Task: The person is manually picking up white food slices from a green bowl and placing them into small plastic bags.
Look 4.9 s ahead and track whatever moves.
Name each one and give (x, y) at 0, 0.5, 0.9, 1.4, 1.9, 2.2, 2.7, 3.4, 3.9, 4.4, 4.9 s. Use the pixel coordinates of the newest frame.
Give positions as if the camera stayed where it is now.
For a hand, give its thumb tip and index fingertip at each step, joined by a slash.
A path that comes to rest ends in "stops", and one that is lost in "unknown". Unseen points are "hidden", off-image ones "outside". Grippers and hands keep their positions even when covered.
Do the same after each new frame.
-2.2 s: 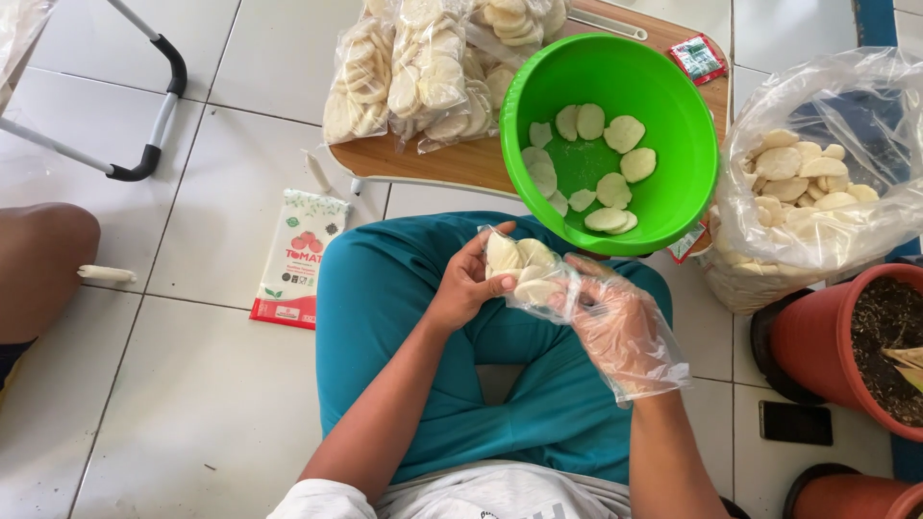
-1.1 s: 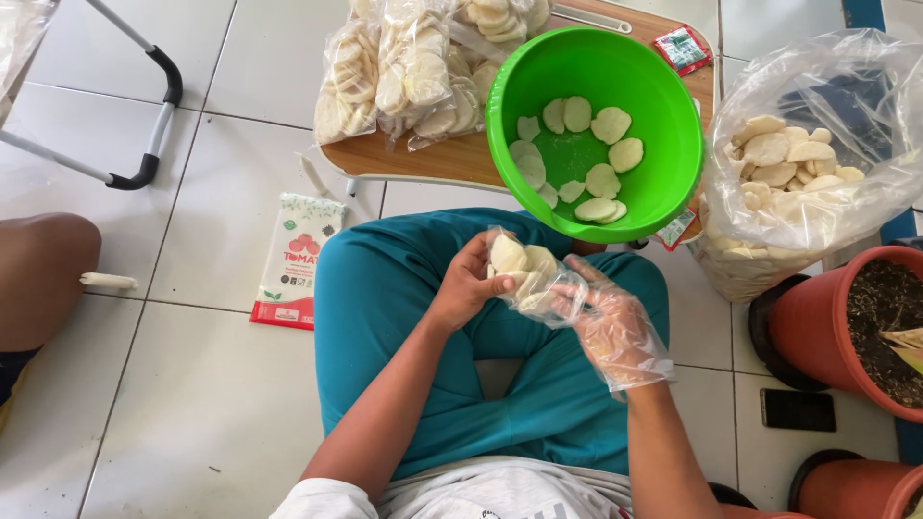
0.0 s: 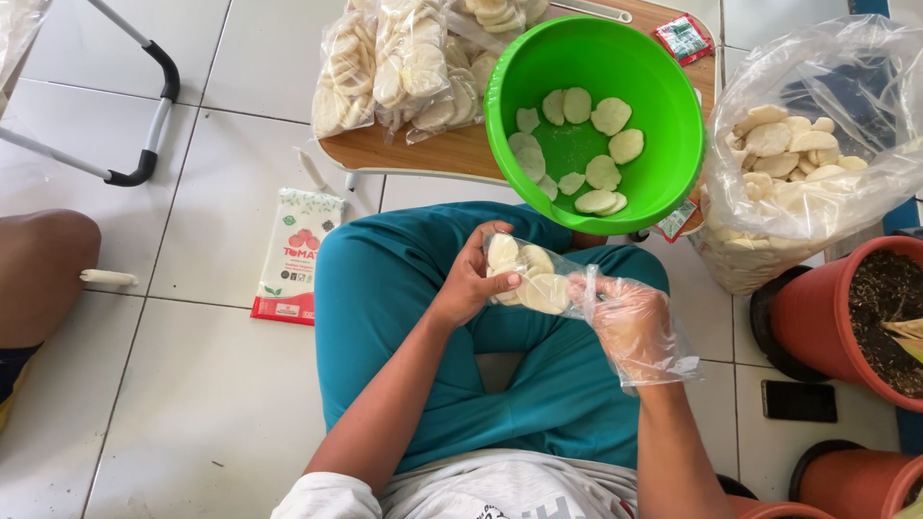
small clear plastic bag of white slices: (537, 280) (529, 275) (493, 258) (480, 260) (484, 262) (487, 266) (503, 271) (527, 271) stops
small stack of white food slices: (577, 105) (577, 105) (577, 105) (571, 107) (607, 105) (693, 175) (645, 284) (574, 290) (550, 292) (544, 281) (543, 278)
left hand: (523, 279)/(511, 224) (497, 250)/(505, 226) (441, 218)/(478, 219) (438, 214)/(478, 216) (446, 214)/(484, 220) (451, 222)/(486, 229) (468, 227)/(496, 230) (482, 228)/(487, 219) (485, 236)/(492, 217) (484, 233)/(495, 220) (494, 237)/(501, 225)
right hand: (573, 284)/(576, 278) (589, 297)/(581, 279) (615, 138)/(620, 139) (560, 107)/(569, 113) (637, 138)/(619, 100) (693, 171)/(686, 162) (643, 297)/(641, 283) (579, 300)/(580, 285) (559, 294)/(567, 286) (562, 285)/(558, 272) (569, 283)/(570, 280)

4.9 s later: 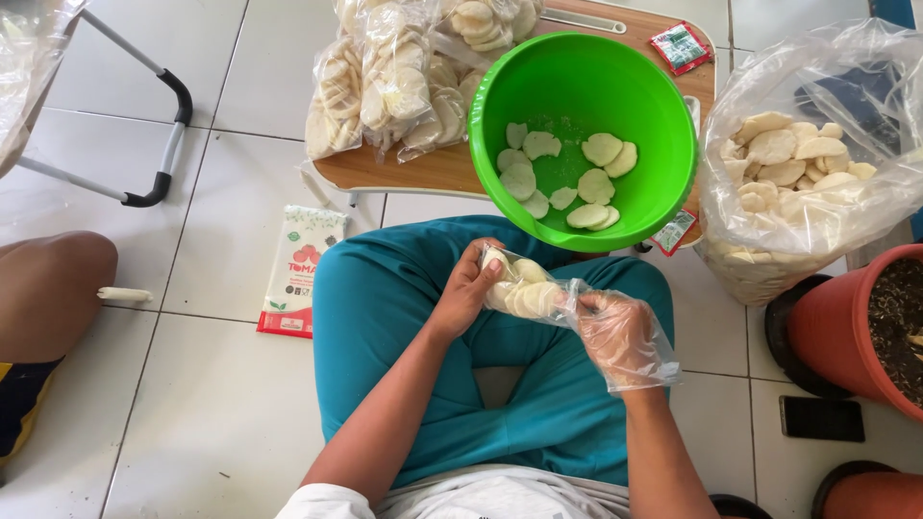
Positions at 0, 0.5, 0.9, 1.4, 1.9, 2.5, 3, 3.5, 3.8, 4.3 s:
small clear plastic bag of white slices: (528, 288) (527, 290) (526, 290) (531, 296) (533, 295) (541, 289) (517, 284) (461, 284) (474, 288) (476, 283)
small stack of white food slices: (541, 144) (541, 144) (541, 144) (541, 144) (541, 144) (541, 144) (541, 144) (541, 144) (532, 145) (550, 118)
left hand: (495, 258)/(502, 245) (497, 262)/(505, 254) (514, 284)/(506, 250) (525, 302)/(524, 261) (527, 309)/(527, 259) (510, 277)/(518, 254) (475, 248)/(498, 246) (455, 239)/(491, 259) (455, 238)/(485, 258) (446, 229)/(478, 266)
right hand: (570, 303)/(571, 300) (544, 312)/(555, 297) (549, 308)/(554, 302) (568, 310)/(574, 299) (565, 298)/(569, 299) (587, 287)/(563, 290) (589, 315)/(587, 284) (576, 150)/(566, 121) (531, 160)/(537, 135) (556, 123)/(559, 107)

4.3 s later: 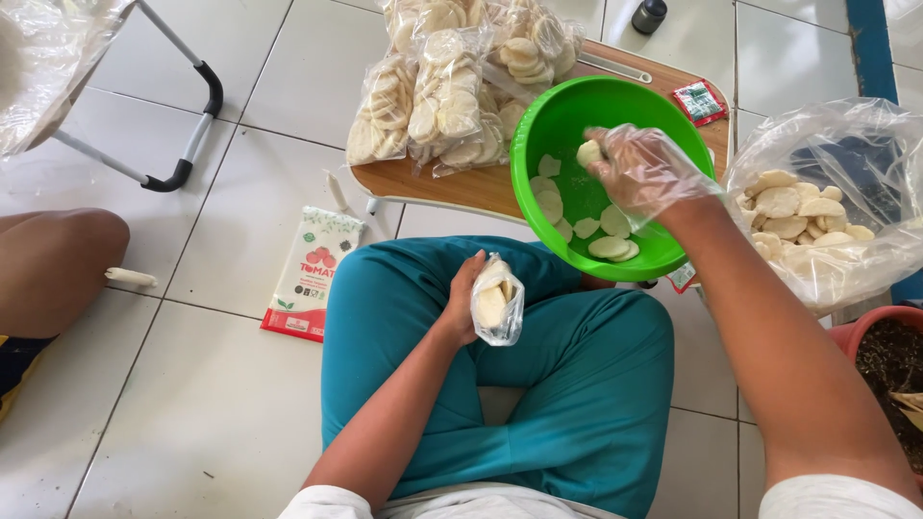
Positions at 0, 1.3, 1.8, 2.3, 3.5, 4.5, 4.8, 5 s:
small clear plastic bag of white slices: (496, 300) (520, 274) (529, 280) (526, 278) (537, 294) (514, 275) stops
small stack of white food slices: (590, 154) (542, 266) (552, 274) (544, 275) (551, 300) hidden hidden hidden
round white food slice: (624, 184) (624, 184) (624, 184) (624, 184) (624, 184) (624, 184) (607, 177) (609, 174)
left hand: (472, 246)/(499, 284) (485, 267)/(511, 248) (499, 277)/(494, 244) (511, 292)/(494, 246) (516, 302)/(512, 252) (474, 255)/(492, 239) stops
right hand: (588, 160)/(589, 146) (580, 274)/(559, 251) (581, 283)/(571, 268) (561, 282)/(558, 274) (572, 306)/(572, 295) (624, 188)/(621, 173) (619, 176)/(628, 181) (610, 182)/(630, 180)

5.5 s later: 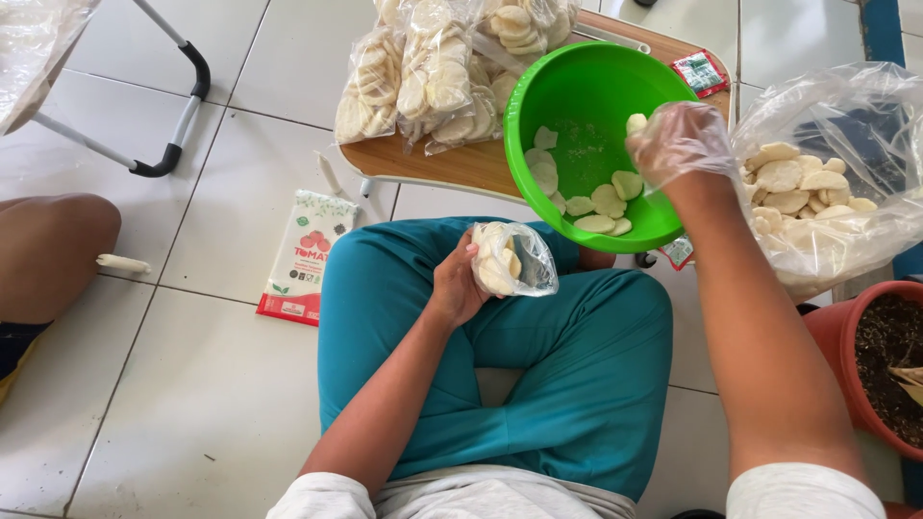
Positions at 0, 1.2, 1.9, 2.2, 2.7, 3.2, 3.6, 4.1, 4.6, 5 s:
small clear plastic bag of white slices: (513, 259) (525, 258) (536, 286) (541, 285) (537, 285) (537, 286) (542, 285) (538, 285) (536, 295) (534, 299)
round white food slice: (636, 127) (570, 274) (568, 314) (583, 307) (574, 301) (576, 298) (580, 291) (560, 302) hidden hidden
left hand: (473, 241)/(489, 223) (495, 258)/(492, 226) (515, 279)/(516, 241) (522, 286)/(520, 246) (519, 284)/(517, 245) (526, 285)/(518, 246) (527, 282)/(517, 249) (518, 271)/(513, 243) (527, 295)/(525, 246) (527, 294)/(530, 250)
right hand: (669, 150)/(665, 140) (575, 271)/(578, 261) (578, 317)/(587, 295) (587, 306)/(599, 285) (580, 302)/(595, 262) (583, 291)/(573, 285) (590, 285)/(584, 283) (573, 304)/(575, 286) (558, 315)/(571, 281) (555, 318)/(565, 290)

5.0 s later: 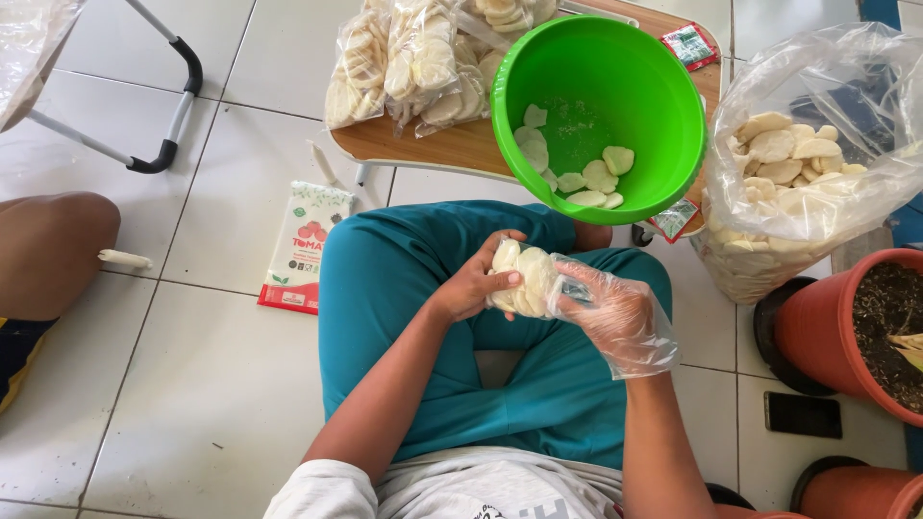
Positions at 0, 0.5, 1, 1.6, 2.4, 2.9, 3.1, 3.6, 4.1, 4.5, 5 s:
small clear plastic bag of white slices: (528, 280) (529, 285) (541, 269) (539, 265) (502, 243) (491, 243) (493, 246) (492, 244) (489, 235) (516, 239) (531, 270)
small stack of white food slices: (534, 151) (534, 151) (534, 151) (534, 151) (534, 151) (534, 151) (533, 148) (558, 134) (561, 173) (577, 261) (584, 279)
left hand: (521, 276)/(524, 232) (522, 285)/(534, 246) (522, 269)/(519, 229) (517, 261)/(513, 227) (459, 224)/(491, 223) (447, 210)/(486, 233) (452, 210)/(489, 237) (450, 208)/(488, 238) (455, 227)/(490, 218) (478, 238)/(484, 215) (499, 277)/(485, 250)
right hand: (549, 297)/(558, 269) (544, 283)/(555, 269) (573, 268)/(585, 259) (585, 266)/(597, 252) (597, 147)/(589, 132) (548, 167)/(557, 157) (539, 162)/(555, 154) (560, 127)/(577, 148) (576, 182)/(584, 161) (572, 277)/(585, 261) (590, 290)/(606, 285)

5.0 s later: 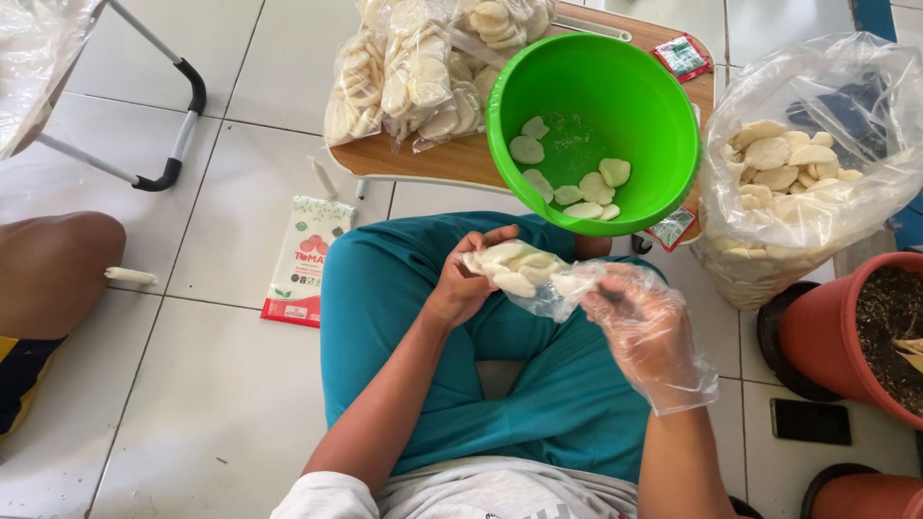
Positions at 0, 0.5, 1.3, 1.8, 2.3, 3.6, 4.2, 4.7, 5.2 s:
small clear plastic bag of white slices: (525, 274) (552, 323) (521, 267) (531, 278) (533, 275) (524, 272) stops
small stack of white food slices: (574, 283) (576, 322) (609, 272) (585, 293) (570, 280) (543, 281) (541, 285) (539, 281) hidden
left hand: (494, 281)/(481, 255) (506, 269)/(552, 299) (495, 262)/(492, 237) (504, 265)/(505, 246) (494, 255)/(503, 245) (503, 276)/(502, 230) (495, 271)/(501, 230) (492, 271)/(500, 231) (488, 275)/(496, 231)
right hand: (582, 293)/(598, 287) (592, 326)/(586, 317) (619, 281)/(636, 267) (596, 297)/(607, 281) (580, 276)/(589, 272) (555, 283)/(568, 276) (578, 279)/(578, 315) (547, 313)/(561, 308) (548, 320)/(554, 285)

